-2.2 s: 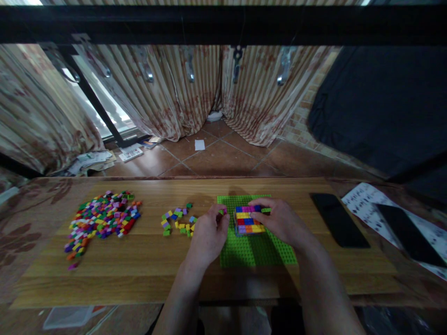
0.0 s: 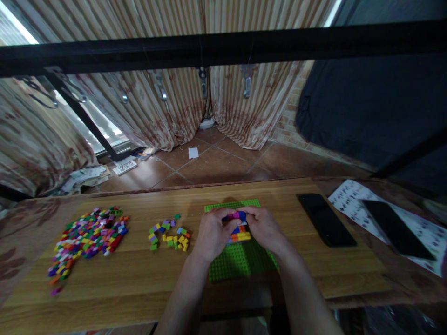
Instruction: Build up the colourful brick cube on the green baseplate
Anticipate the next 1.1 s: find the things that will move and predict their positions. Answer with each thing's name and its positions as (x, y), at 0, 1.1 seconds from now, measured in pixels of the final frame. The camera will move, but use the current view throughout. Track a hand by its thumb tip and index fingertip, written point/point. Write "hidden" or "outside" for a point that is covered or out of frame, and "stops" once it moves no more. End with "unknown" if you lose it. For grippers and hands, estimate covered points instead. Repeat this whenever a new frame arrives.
left hand: (239, 221)/(241, 218) (193, 216)/(194, 208)
right hand: (247, 215)/(232, 212) (234, 223)/(229, 214)

